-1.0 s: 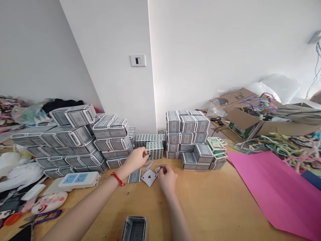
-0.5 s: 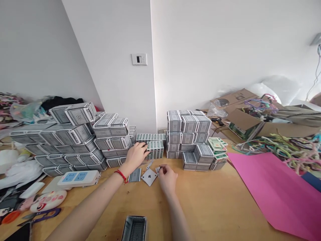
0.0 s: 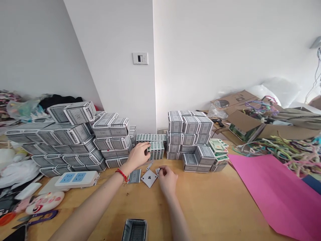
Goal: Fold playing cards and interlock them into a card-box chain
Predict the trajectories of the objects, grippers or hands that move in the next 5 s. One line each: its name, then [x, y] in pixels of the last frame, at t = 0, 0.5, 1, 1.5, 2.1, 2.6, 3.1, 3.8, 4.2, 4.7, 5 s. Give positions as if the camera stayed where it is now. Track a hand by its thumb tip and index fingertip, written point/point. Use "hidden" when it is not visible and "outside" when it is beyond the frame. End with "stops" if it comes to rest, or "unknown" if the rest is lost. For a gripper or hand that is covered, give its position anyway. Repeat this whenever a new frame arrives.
green playing card box: [149, 150] [149, 148] [147, 147] [144, 146] [140, 159] [141, 160] [147, 172] [146, 168] [148, 167] [150, 169] [151, 168]
left hand: [148, 152]/[151, 145] [148, 152]/[151, 145] [147, 151]/[149, 145] [144, 150]/[144, 144] [133, 156]/[136, 148] [137, 157]/[141, 153] [142, 169]/[142, 164] [142, 169]/[140, 160] [142, 169]/[145, 163] [145, 170]/[147, 164] [145, 169]/[146, 167]
right hand: [162, 171]/[159, 169] [162, 171]/[158, 170] [162, 171]/[158, 169] [162, 171]/[158, 169] [165, 169]/[162, 166] [168, 168]/[166, 165] [159, 167]/[156, 167] [155, 172]/[153, 167] [151, 177]/[153, 168] [151, 177]/[154, 168] [151, 175]/[157, 164]

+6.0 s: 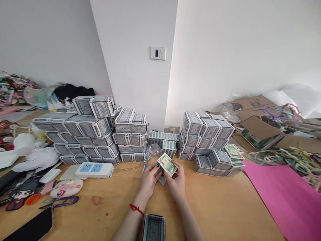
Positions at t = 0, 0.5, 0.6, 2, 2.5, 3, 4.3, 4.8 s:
green playing card box: [167, 165] [165, 164] [164, 164] [177, 164] [177, 165] hidden [171, 175] [170, 176]
left hand: [159, 166]/[159, 165] [159, 166]/[157, 165] [159, 166]/[157, 166] [163, 170]/[164, 164] [166, 171]/[167, 173] [163, 167]/[163, 169] [151, 160]/[152, 162] [160, 164]/[161, 167]
right hand: [167, 172]/[172, 162] [170, 168]/[172, 163] [171, 167]/[170, 164] [187, 164]/[180, 168] [187, 164]/[179, 165] unknown

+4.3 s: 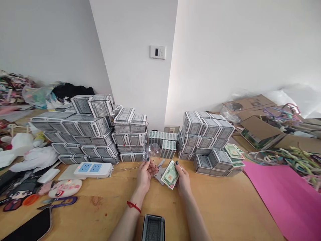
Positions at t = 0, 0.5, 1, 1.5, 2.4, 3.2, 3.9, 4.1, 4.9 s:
green playing card box: [171, 175] [170, 176] [170, 177] [171, 171] [173, 167] [173, 168] [170, 172] [171, 172] [171, 177]
left hand: [150, 160]/[152, 161] [159, 164]/[161, 167] [164, 170]/[166, 173] [162, 170]/[164, 173] [165, 172]/[167, 167] [164, 173]/[165, 165] [160, 172]/[163, 173] [161, 173]/[164, 175] [161, 175]/[162, 181]

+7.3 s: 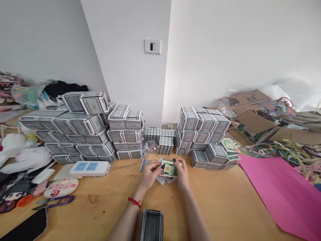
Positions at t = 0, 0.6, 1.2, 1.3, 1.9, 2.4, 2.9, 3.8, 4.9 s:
green playing card box: [169, 169] [171, 165] [171, 166] [171, 165] [170, 167] [166, 165] [163, 170] [163, 175] [162, 167]
left hand: [163, 166]/[165, 167] [165, 168]/[168, 172] [164, 168]/[165, 177] [165, 168]/[165, 176] [166, 170]/[165, 165] [163, 169]/[163, 165] [162, 173]/[160, 166] [158, 169]/[160, 165] [157, 166]/[158, 160]
right hand: [175, 161]/[176, 163] [179, 159]/[175, 156] [179, 159]/[176, 160] [178, 159]/[175, 160] [172, 161]/[174, 158] [172, 163]/[172, 155] [167, 171]/[166, 161] [171, 174]/[167, 165] [168, 176]/[167, 166]

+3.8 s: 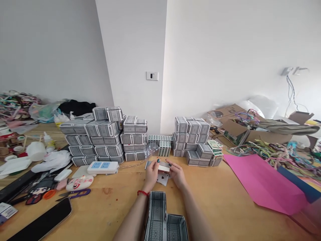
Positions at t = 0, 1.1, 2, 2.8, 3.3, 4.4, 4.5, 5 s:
green playing card box: [164, 168] [163, 162] [167, 161] [174, 161] [176, 164] stops
left hand: [160, 163]/[161, 162] [158, 162]/[159, 158] [162, 165]/[163, 159] [164, 167]/[164, 165] stops
right hand: [170, 166]/[167, 161] [168, 168]/[166, 161] [170, 164]/[172, 157] [175, 162]/[178, 160] [179, 162]/[181, 162] [178, 161]/[180, 162] [178, 161]/[179, 163] [180, 161]/[182, 163]

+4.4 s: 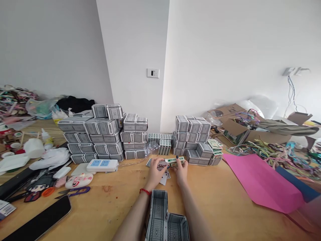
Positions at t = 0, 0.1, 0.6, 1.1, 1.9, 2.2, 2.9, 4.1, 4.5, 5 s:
green playing card box: [174, 161] [174, 162] [176, 161] [181, 161] [183, 161] [191, 161] [181, 159] [173, 160] [179, 158] [184, 163]
left hand: [165, 167]/[165, 161] [165, 166]/[163, 160] [164, 165]/[162, 162] [165, 166]/[162, 160] [164, 164]/[161, 162] [164, 164]/[160, 161] [162, 163]/[163, 157] [165, 164]/[167, 162] [160, 163]/[163, 162] [159, 162]/[160, 162]
right hand: [178, 160]/[180, 161] [178, 160]/[179, 161] [180, 159]/[182, 161] [184, 159]/[185, 160] [188, 159]/[189, 161] [196, 162]/[193, 162] [187, 158]/[184, 159] [177, 158]/[177, 159] [182, 157]/[182, 159] [192, 159]/[183, 158]

